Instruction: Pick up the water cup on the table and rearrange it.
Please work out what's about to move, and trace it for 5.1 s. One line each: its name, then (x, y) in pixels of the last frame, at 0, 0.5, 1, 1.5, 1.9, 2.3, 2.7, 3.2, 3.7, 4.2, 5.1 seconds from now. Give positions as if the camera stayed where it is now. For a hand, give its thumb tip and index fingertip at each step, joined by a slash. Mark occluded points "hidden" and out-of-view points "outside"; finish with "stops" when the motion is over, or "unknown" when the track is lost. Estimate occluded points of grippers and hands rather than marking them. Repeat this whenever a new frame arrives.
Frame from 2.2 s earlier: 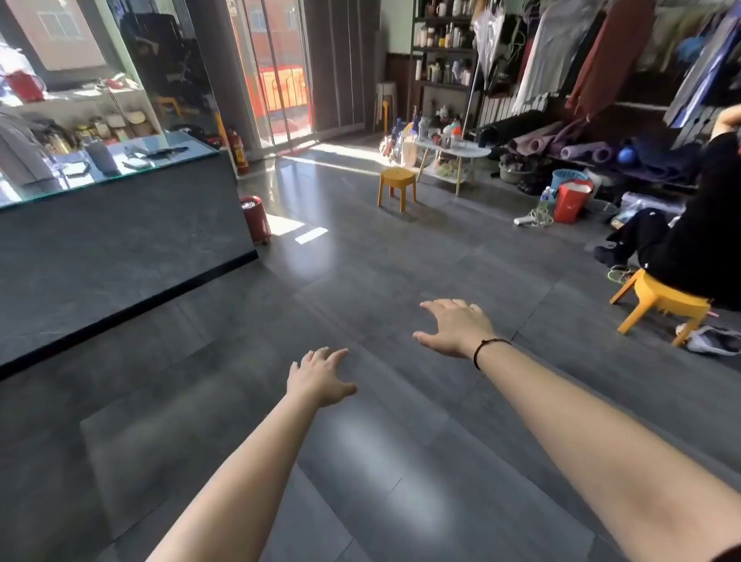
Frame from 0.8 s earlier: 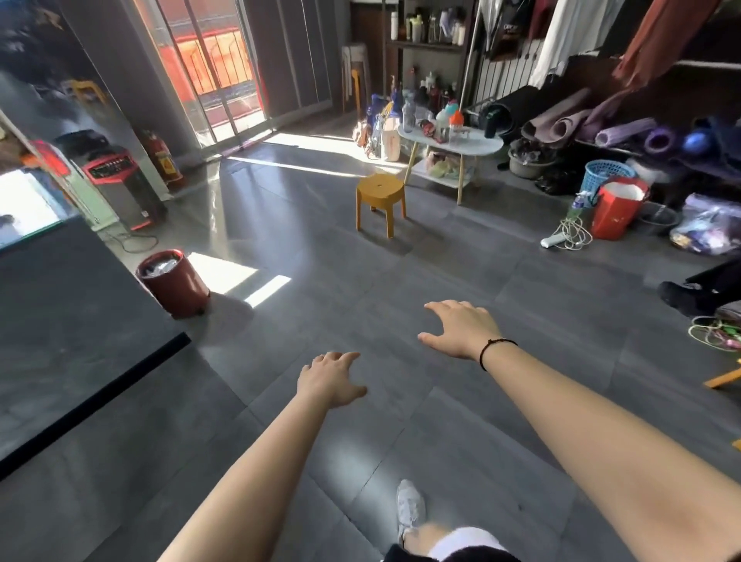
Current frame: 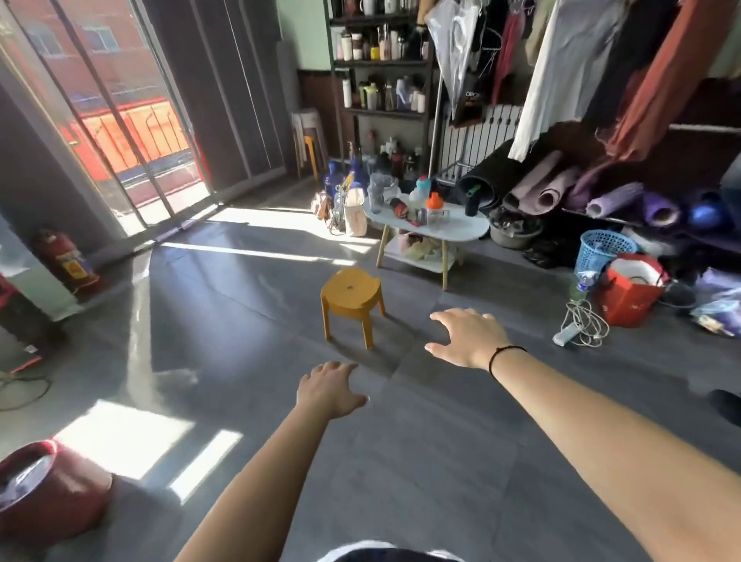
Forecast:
left hand: (368, 395)/(355, 359) (386, 272)/(380, 256) (401, 205)/(394, 197) (417, 174)/(415, 168) (429, 167)/(430, 166) (428, 161)/(427, 159) (422, 164)/(422, 162) (418, 182)/(421, 178) (421, 200)/(424, 189) (420, 200)/(421, 184) (422, 202)/(430, 190)
right hand: (426, 343)/(433, 314) (425, 238)/(432, 226) (428, 182)/(432, 178) (436, 157)/(443, 159) (447, 155)/(453, 158) (445, 157)/(449, 160) (437, 162)/(441, 166) (437, 176)/(445, 180) (423, 196)/(426, 190) (424, 197)/(427, 193) (421, 206)/(438, 190)

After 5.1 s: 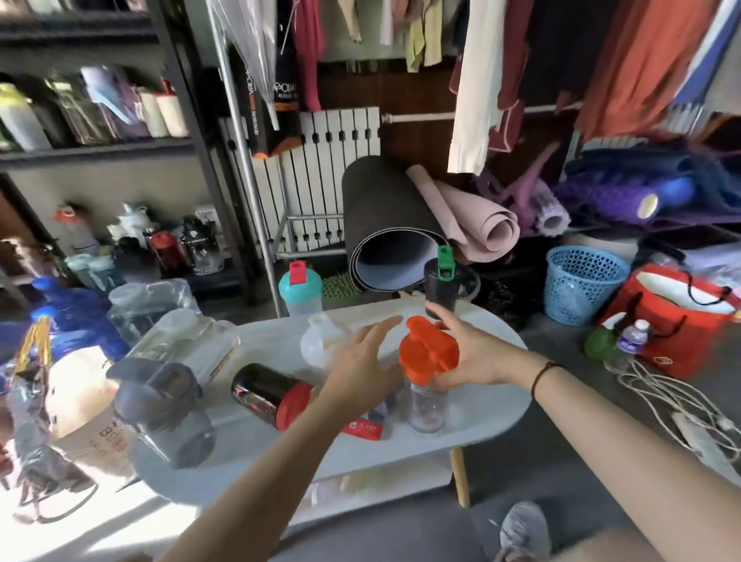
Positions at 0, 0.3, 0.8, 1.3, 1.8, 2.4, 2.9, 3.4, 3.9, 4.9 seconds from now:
clear shaker with orange lid: (427, 373) (432, 367) (463, 296) (265, 267) (271, 323) (276, 327) stops
clear shaker with blue-gray lid and red lettering: (388, 403) (388, 403) (388, 403) (388, 403) (393, 371) (397, 386) (412, 360) (423, 354) (435, 347) (412, 319)
left hand: (401, 368)/(401, 315) (449, 396)/(423, 320) (490, 321)/(454, 234) (288, 266)/(223, 216) (293, 324)/(232, 281) (291, 339)/(246, 291) (446, 387)/(430, 348) (435, 406)/(426, 353) (438, 356)/(433, 338) (442, 324)/(406, 329)
right hand: (422, 393)/(423, 303) (429, 393)/(455, 311) (463, 373)/(478, 302) (411, 387)/(380, 336) (403, 385)/(384, 344) (418, 393)/(391, 358) (428, 387)/(416, 330) (422, 297)/(459, 268) (430, 301)/(450, 277) (434, 361)/(425, 324)

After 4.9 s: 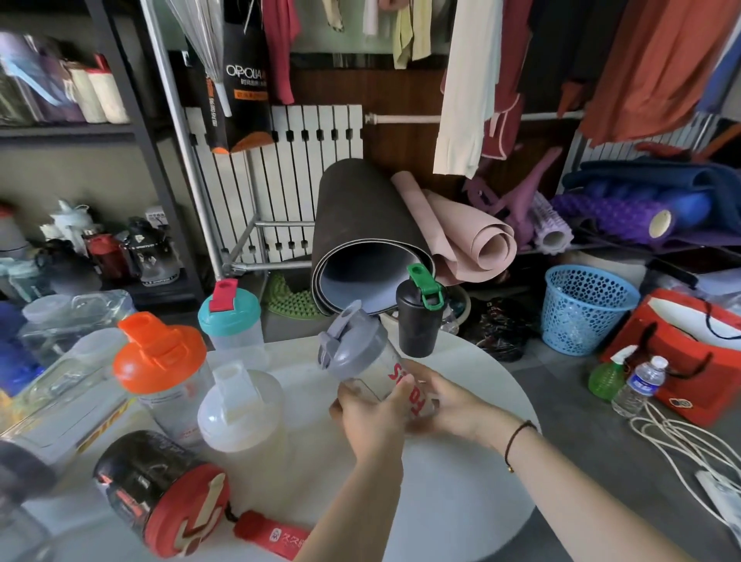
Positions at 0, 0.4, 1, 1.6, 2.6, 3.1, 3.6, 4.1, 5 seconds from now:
clear shaker with blue-gray lid and red lettering: (376, 365) (427, 373) (454, 356) stops
shaker with teal lid and pink cap: (233, 326) (233, 326) (233, 326) (233, 326) (235, 326) (244, 326) (332, 294) (374, 316) (375, 319)
left hand: (417, 377)/(368, 378) (452, 417)/(391, 377) (466, 408)/(423, 367) (457, 412)/(414, 365) (250, 338)/(242, 283) (273, 331)/(258, 275) (350, 292)/(311, 261) (401, 308)/(360, 276) (403, 309)/(365, 268)
right hand: (404, 429)/(394, 371) (421, 408)/(420, 395) (445, 412)/(451, 384) (439, 402)/(458, 373) (407, 445)/(474, 407) stops

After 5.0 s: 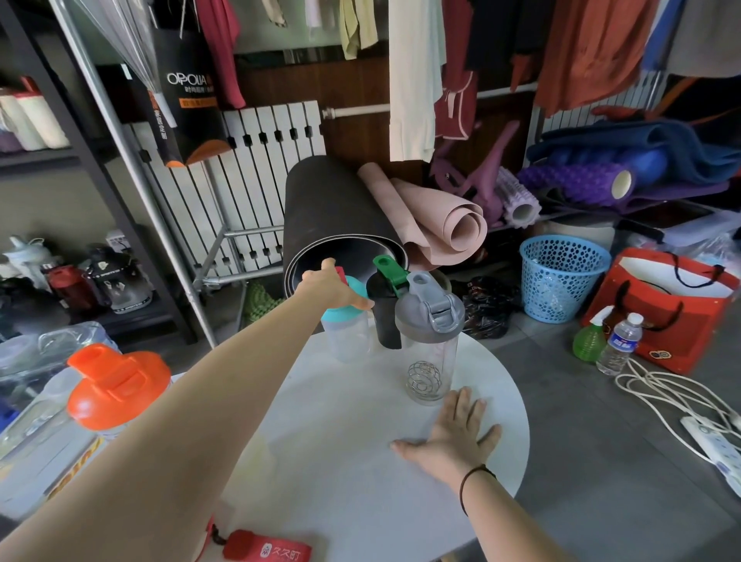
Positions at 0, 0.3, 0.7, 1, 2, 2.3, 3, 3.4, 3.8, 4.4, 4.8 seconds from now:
clear shaker with blue-gray lid and red lettering: (430, 340) (430, 340) (428, 336) (467, 363) (486, 361) stops
black shaker with green flip cap: (387, 304) (387, 304) (387, 304) (387, 304) (387, 304) (387, 304) (387, 304) (388, 302) (387, 304) (370, 315) (370, 315)
translucent shaker with white lid: (252, 469) (252, 469) (252, 469) (252, 469) (280, 389) (295, 346) (286, 328) stops
left hand: (373, 302)/(332, 266) (374, 302)/(332, 262) (304, 311)/(270, 292) (259, 438)/(259, 365) (299, 392)/(283, 286) (325, 376)/(258, 311) (305, 355)/(285, 317) (311, 358)/(288, 325) (316, 356)/(282, 326) (337, 442)/(303, 401) (329, 461)/(302, 414)
right hand: (391, 438)/(459, 388) (396, 430)/(464, 383) (404, 384)/(434, 364) (446, 408)/(478, 392) (274, 442)/(298, 370) (283, 393)/(305, 346) (375, 342)/(430, 312) (385, 334)/(416, 308) (381, 336)/(420, 314) (349, 446)/(375, 402) (465, 419)/(539, 378)

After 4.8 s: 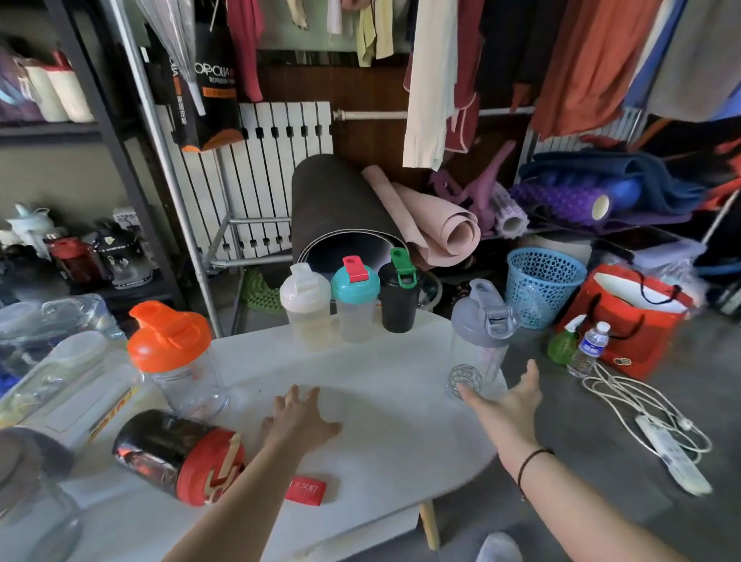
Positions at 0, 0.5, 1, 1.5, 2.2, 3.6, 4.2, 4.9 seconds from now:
clear shaker with orange lid: (179, 362) (179, 362) (179, 362) (179, 362) (351, 336) (373, 324) stops
clear shaker with blue-gray lid and red lettering: (479, 340) (437, 323) (432, 323) stops
smoky gray shaker with gray lid: (32, 498) (32, 498) (32, 498) (32, 498) (32, 498) (32, 498) outside (316, 329)
black bottle with red lid and strap: (178, 458) (178, 458) (178, 458) (178, 458) (178, 458) (178, 458) (163, 458) (185, 437)
left hand: (339, 421)/(314, 382) (339, 422)/(314, 381) (338, 420)/(312, 377) (210, 346)/(113, 295) (369, 359)/(334, 306) (233, 370)/(227, 292) (22, 487)/outside (328, 332)/(306, 274)
right hand: (459, 389)/(521, 361) (419, 356)/(447, 325) (415, 378)/(456, 340) (409, 422)/(455, 379) (416, 419)/(456, 376) (223, 461)/(255, 398) (165, 507)/(193, 431) (270, 497)/(299, 406)

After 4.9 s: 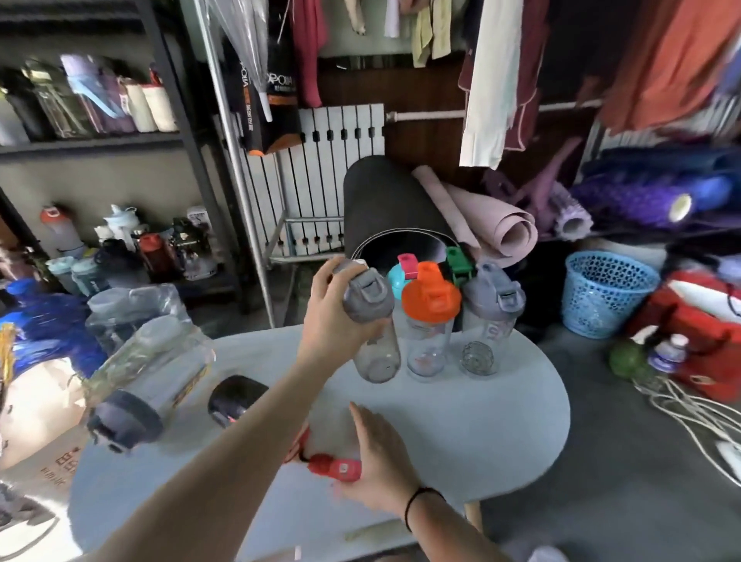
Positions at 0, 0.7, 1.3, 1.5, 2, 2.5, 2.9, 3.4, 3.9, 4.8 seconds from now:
black bottle with red lid and strap: (249, 411) (249, 411) (249, 411) (249, 411) (270, 418) (474, 386) (519, 383) stops
clear bottle with dark lid and yellow label: (153, 388) (153, 388) (153, 388) (153, 388) (153, 388) (153, 388) (153, 388) (161, 371) (191, 376) (442, 384)
left hand: (385, 324)/(366, 268) (384, 341)/(367, 279) (374, 340)/(350, 269) (366, 327)/(305, 259) (275, 459)/(301, 382) (507, 412)/(456, 346) (536, 430)/(484, 355) (185, 376)/(171, 344) (189, 415)/(154, 364) (451, 385)/(463, 325)
right hand: (326, 478)/(353, 395) (360, 491)/(386, 398) (358, 493)/(386, 399) (359, 492)/(386, 399) (430, 484)/(441, 404) (458, 434)/(464, 389) (503, 428)/(517, 366) (504, 514)/(528, 499) (392, 499)/(392, 421) (541, 516)/(535, 454)

